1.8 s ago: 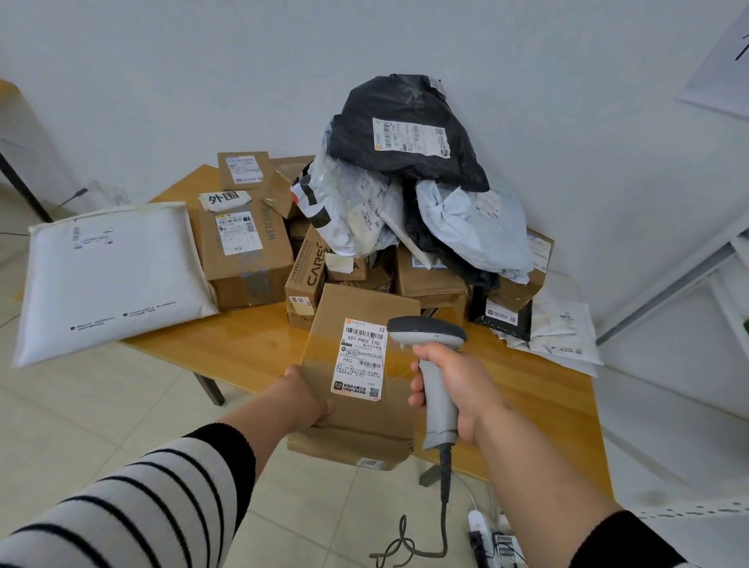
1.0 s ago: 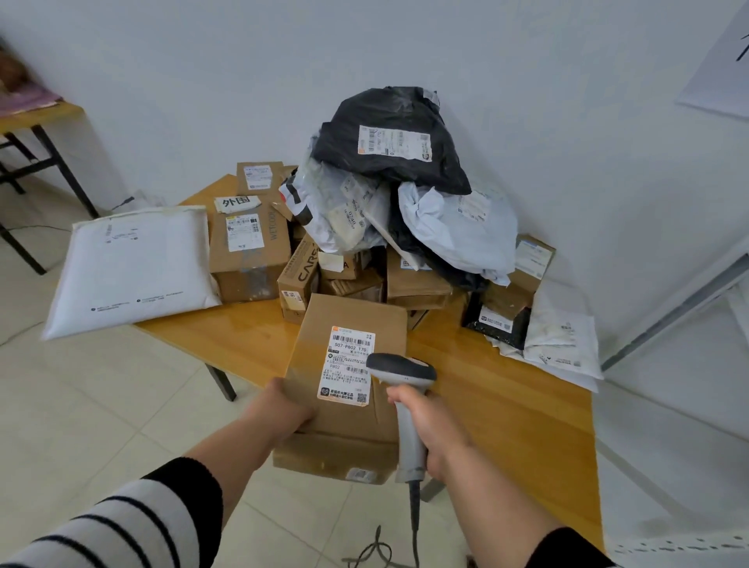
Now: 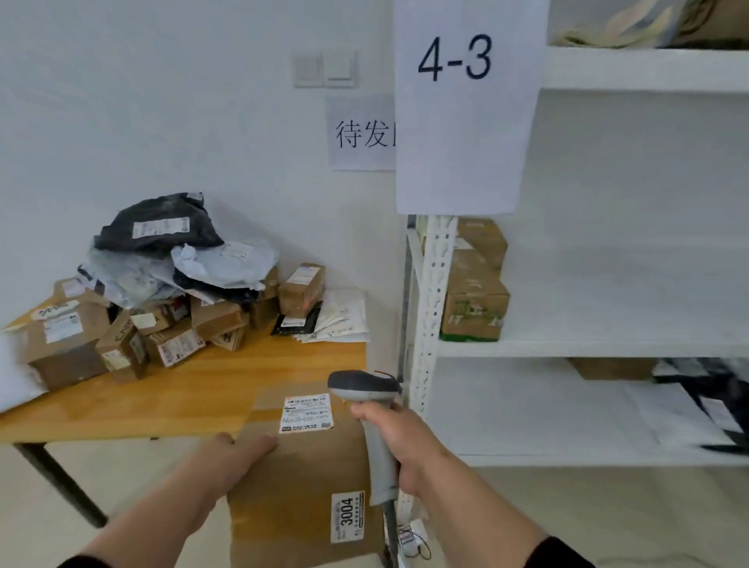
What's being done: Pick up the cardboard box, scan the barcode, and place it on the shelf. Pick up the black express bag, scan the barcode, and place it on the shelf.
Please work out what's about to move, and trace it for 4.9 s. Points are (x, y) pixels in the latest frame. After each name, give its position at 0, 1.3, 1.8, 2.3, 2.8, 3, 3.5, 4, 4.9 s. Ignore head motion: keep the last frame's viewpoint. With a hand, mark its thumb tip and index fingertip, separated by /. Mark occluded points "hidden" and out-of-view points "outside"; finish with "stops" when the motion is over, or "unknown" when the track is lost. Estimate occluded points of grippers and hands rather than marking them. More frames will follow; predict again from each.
cardboard box with 3004 sticker: (304, 474) (602, 304) (540, 276) (540, 269) (544, 272) (544, 272) hidden hidden hidden
gray corded barcode scanner: (374, 427) (670, 313) (589, 281) (587, 268) (557, 285) (485, 319) (316, 364) (221, 327) (184, 226)
left hand: (273, 428)/(241, 449) (593, 307)/(560, 296) (528, 290)/(513, 274) (521, 285)/(505, 263) (496, 307)/(487, 292) (418, 356)/(404, 338) (234, 441)/(217, 430) (140, 383)/(126, 384) (95, 232)/(90, 241)
right hand: (345, 407)/(350, 411) (651, 298)/(642, 297) (574, 271)/(568, 271) (574, 259)/(571, 259) (541, 277)/(540, 277) (464, 314)/(467, 320) (291, 362)/(301, 369) (197, 324)/(204, 329) (169, 219)/(174, 225)

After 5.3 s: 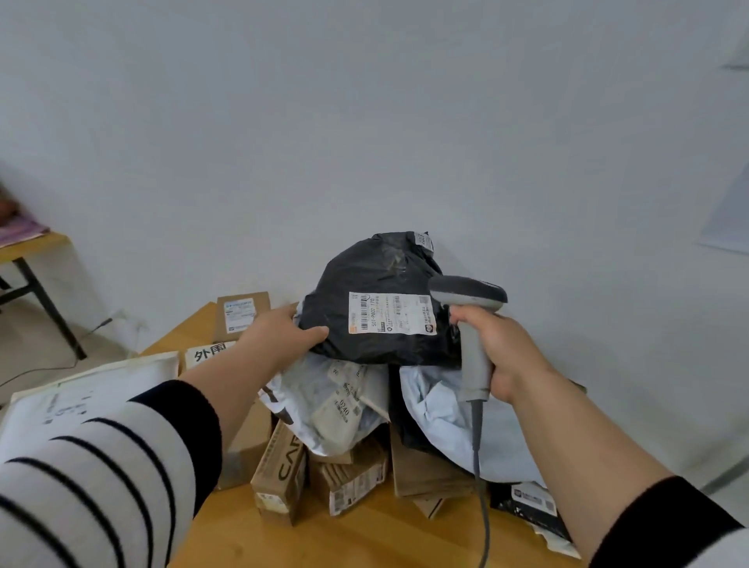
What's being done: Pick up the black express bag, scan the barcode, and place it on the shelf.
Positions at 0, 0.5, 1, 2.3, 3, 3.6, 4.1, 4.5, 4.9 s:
gray corded barcode scanner: (473, 333) (468, 327) (465, 372) (443, 374) (464, 386) (490, 393) (521, 416) (575, 482) outside
black express bag with 2023 sticker: (380, 301) (388, 295) (405, 311) (399, 320) (401, 325) (404, 326) (406, 333) (410, 345) (432, 474)
left hand: (325, 323)/(309, 321) (317, 260)/(329, 259) (364, 288)/(367, 269) (342, 287)/(359, 261) (345, 289)/(364, 264) (356, 294)/(373, 269) (361, 307)/(382, 281) (362, 330)/(385, 297) (380, 479)/(436, 450)
right hand: (445, 310)/(447, 319) (444, 308)/(442, 315) (439, 350)/(438, 339) (413, 359)/(417, 378) (431, 369)/(437, 388) (455, 375)/(460, 393) (482, 398)/(492, 428) (527, 451)/(540, 493) outside

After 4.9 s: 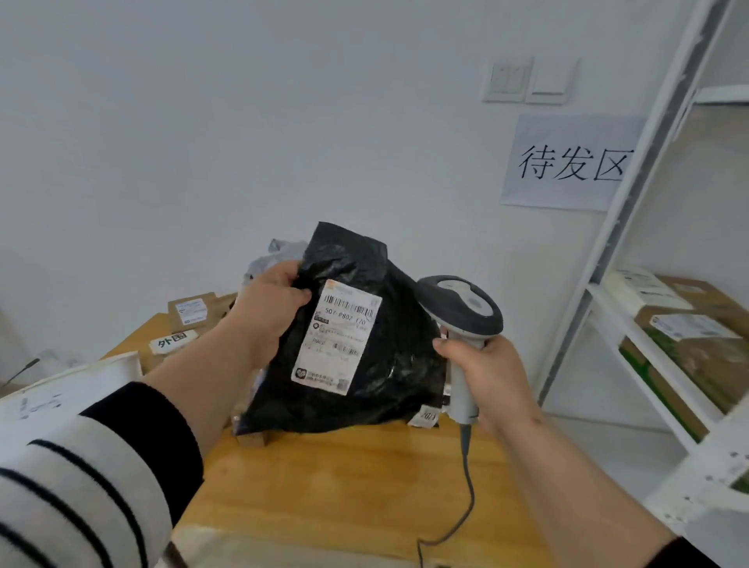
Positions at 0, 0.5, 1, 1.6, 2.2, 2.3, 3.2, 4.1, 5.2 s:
gray corded barcode scanner: (461, 343) (724, 552) outside outside outside outside outside outside outside
black express bag with 2023 sticker: (349, 342) (534, 549) outside outside outside outside outside outside hidden
left hand: (307, 299)/(329, 277) (501, 413)/(550, 406) outside outside outside outside outside outside outside
right hand: (431, 340)/(439, 328) (692, 567)/(654, 530) outside outside outside outside outside outside outside

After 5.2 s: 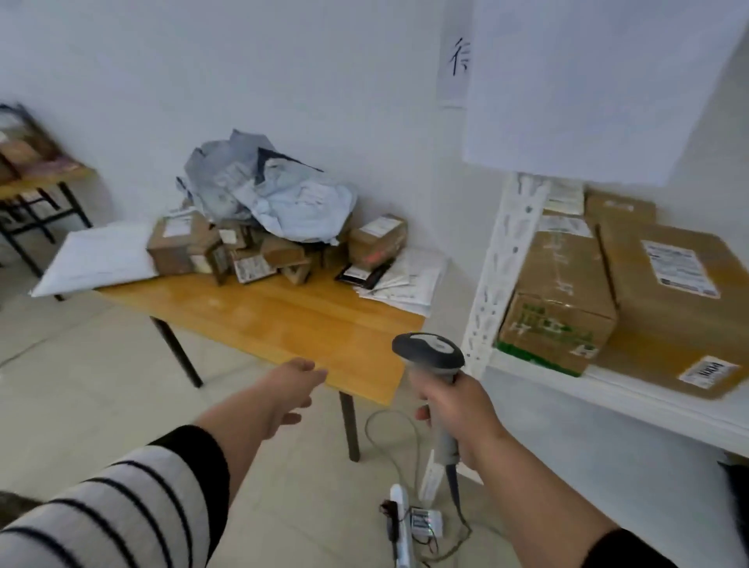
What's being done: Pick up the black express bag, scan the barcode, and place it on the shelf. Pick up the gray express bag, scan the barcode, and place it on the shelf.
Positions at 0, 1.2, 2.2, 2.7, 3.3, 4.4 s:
gray corded barcode scanner: (437, 389) (336, 219) (350, 209) (341, 215) (336, 213) (354, 235)
light gray express bag: (298, 203) (283, 186) (293, 187) (289, 189) (292, 191) (275, 253)
left hand: (324, 364)/(314, 362) (274, 190)/(263, 216) (261, 175)/(278, 161) (254, 173)/(272, 160) (257, 174)/(275, 162) (259, 209)/(279, 208)
right hand: (409, 371)/(413, 378) (322, 206)/(333, 214) (336, 212)/(337, 213) (328, 217)/(326, 218) (320, 212)/(323, 220) (335, 233)/(344, 225)

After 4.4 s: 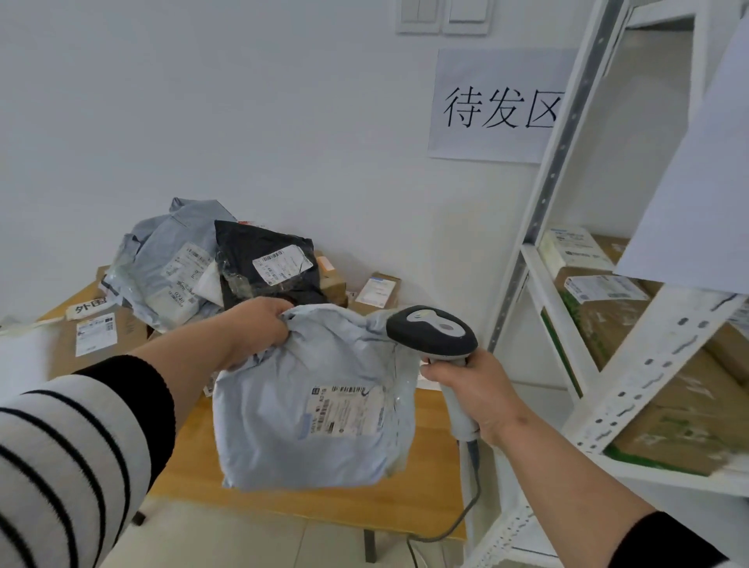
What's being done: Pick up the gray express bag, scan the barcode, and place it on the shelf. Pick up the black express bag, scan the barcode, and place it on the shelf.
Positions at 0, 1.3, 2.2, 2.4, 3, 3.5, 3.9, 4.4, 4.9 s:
gray corded barcode scanner: (445, 365) outside outside outside outside outside outside (558, 514) (360, 351)
light gray express bag: (316, 398) outside outside outside (721, 517) (733, 512) (733, 512) (733, 512) hidden
left hand: (277, 335)/(303, 327) outside outside outside outside/(745, 527) outside outside (411, 517)/(402, 528) (234, 381)/(237, 395)
right hand: (418, 367)/(420, 350) outside outside outside outside outside outside (536, 528)/(531, 525) (334, 347)/(342, 356)

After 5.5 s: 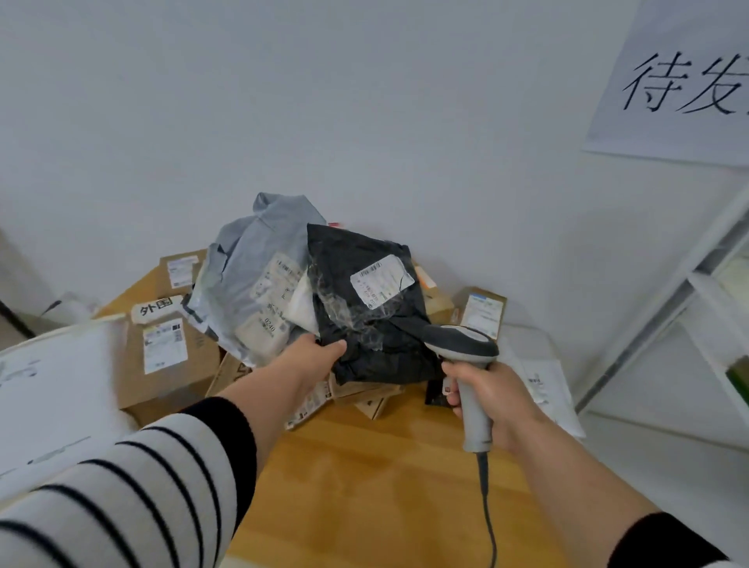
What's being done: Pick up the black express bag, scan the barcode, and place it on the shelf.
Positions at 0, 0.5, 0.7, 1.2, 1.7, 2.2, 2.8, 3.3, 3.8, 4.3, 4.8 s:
gray corded barcode scanner: (468, 379) (472, 335) (466, 324) (460, 276) (435, 249) (437, 245) (448, 251) (462, 249) (477, 258) (516, 349) outside
black express bag with clear tape: (369, 305) (377, 302) (371, 288) (348, 229) (346, 206) (344, 209) (350, 210) (350, 210) (352, 228) (381, 300) outside
left hand: (344, 339)/(329, 347) (357, 292)/(341, 294) (347, 288)/(344, 279) (329, 261)/(327, 233) (334, 246)/(331, 216) (329, 251)/(324, 220) (335, 252)/(330, 225) (340, 252)/(334, 222) (341, 269)/(335, 240) (336, 321)/(339, 300) outside/(490, 552)
right hand: (439, 365)/(443, 373) (447, 323)/(449, 328) (443, 315)/(444, 320) (437, 260)/(432, 271) (409, 231)/(405, 247) (409, 227)/(404, 244) (421, 232)/(418, 247) (434, 230)/(429, 247) (448, 240)/(443, 256) (480, 328)/(477, 339) outside

